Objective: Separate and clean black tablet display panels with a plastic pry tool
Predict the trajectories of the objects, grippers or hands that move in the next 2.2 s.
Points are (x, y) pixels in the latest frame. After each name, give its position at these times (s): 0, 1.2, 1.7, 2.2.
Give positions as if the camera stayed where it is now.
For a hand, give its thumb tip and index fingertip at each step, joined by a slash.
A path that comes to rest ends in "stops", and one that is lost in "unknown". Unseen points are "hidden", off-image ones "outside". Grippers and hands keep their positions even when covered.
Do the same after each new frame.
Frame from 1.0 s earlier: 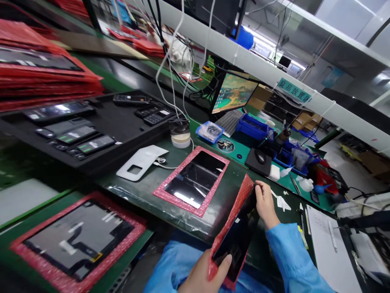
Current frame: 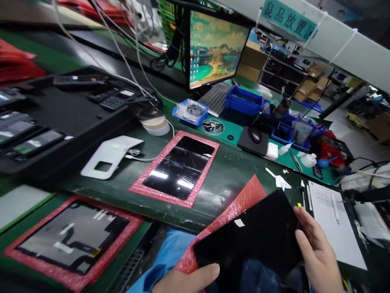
black tablet display panel: (251, 243) (259, 252) (255, 253) (252, 248)
red bubble wrap sleeve: (229, 216) (228, 221) (236, 217) (241, 222)
left hand: (213, 264)/(217, 233) (219, 268)/(230, 232) (215, 262)/(228, 232) (210, 257)/(214, 244)
right hand: (295, 228)/(297, 210) (307, 243)/(302, 233) unknown

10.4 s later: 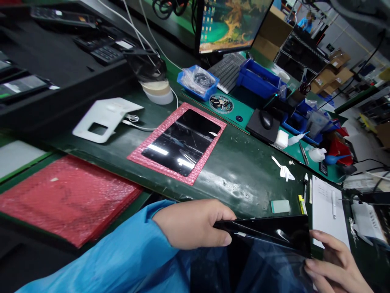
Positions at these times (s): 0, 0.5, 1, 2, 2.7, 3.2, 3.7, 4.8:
black tablet display panel: (259, 256) (264, 257) (262, 263) (262, 270) (264, 271) (257, 262) hidden (259, 266)
white plastic pry tool: (277, 164) (277, 164) (277, 164) (277, 164) (277, 164) (277, 164) (276, 163) (359, 249)

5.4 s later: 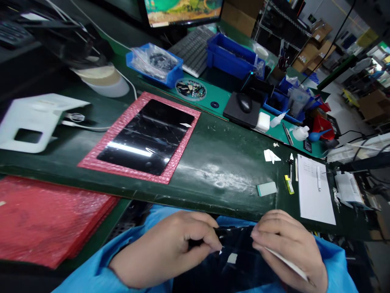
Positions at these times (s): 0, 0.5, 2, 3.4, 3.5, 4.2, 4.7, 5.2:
black tablet display panel: (238, 260) (236, 262) (234, 274) (231, 273) stops
white plastic pry tool: (285, 261) (283, 267) (268, 283) (270, 281) (269, 281) (260, 281) stops
left hand: (209, 242)/(221, 257) (208, 244)/(222, 260) (206, 254)/(220, 272) (208, 257)/(224, 275) (208, 257)/(224, 275) (214, 256)/(227, 273) (214, 257)/(227, 275) (211, 259)/(226, 276)
right hand: (259, 240)/(245, 238) (262, 240)/(250, 245) (254, 261)/(236, 260) (253, 248)/(240, 248) (252, 248)/(240, 248) (250, 249)/(237, 250) stops

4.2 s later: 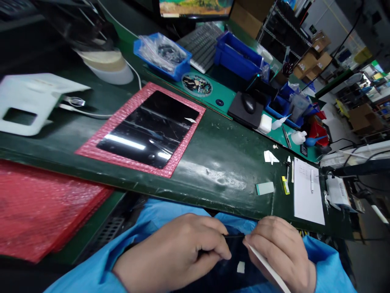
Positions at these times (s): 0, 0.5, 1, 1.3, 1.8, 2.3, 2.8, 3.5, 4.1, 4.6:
right hand: (255, 242)/(242, 243) (254, 241)/(241, 244) (254, 240)/(241, 244) (251, 241)/(237, 243) (248, 242)/(231, 243) (251, 241)/(238, 245) (254, 240)/(241, 244) (245, 244)/(229, 245) (246, 243)/(231, 244) (254, 238)/(240, 242)

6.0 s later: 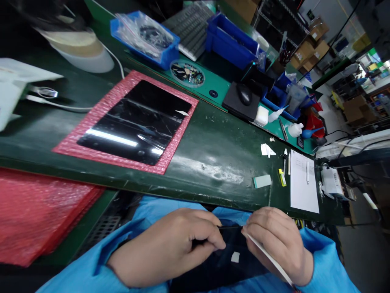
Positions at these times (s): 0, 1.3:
black tablet display panel: (232, 259) (239, 246)
white plastic pry tool: (268, 256) (300, 221)
left hand: (210, 242)/(223, 259) (209, 228)/(217, 243)
right hand: (250, 230)/(239, 235) (270, 211)/(268, 218)

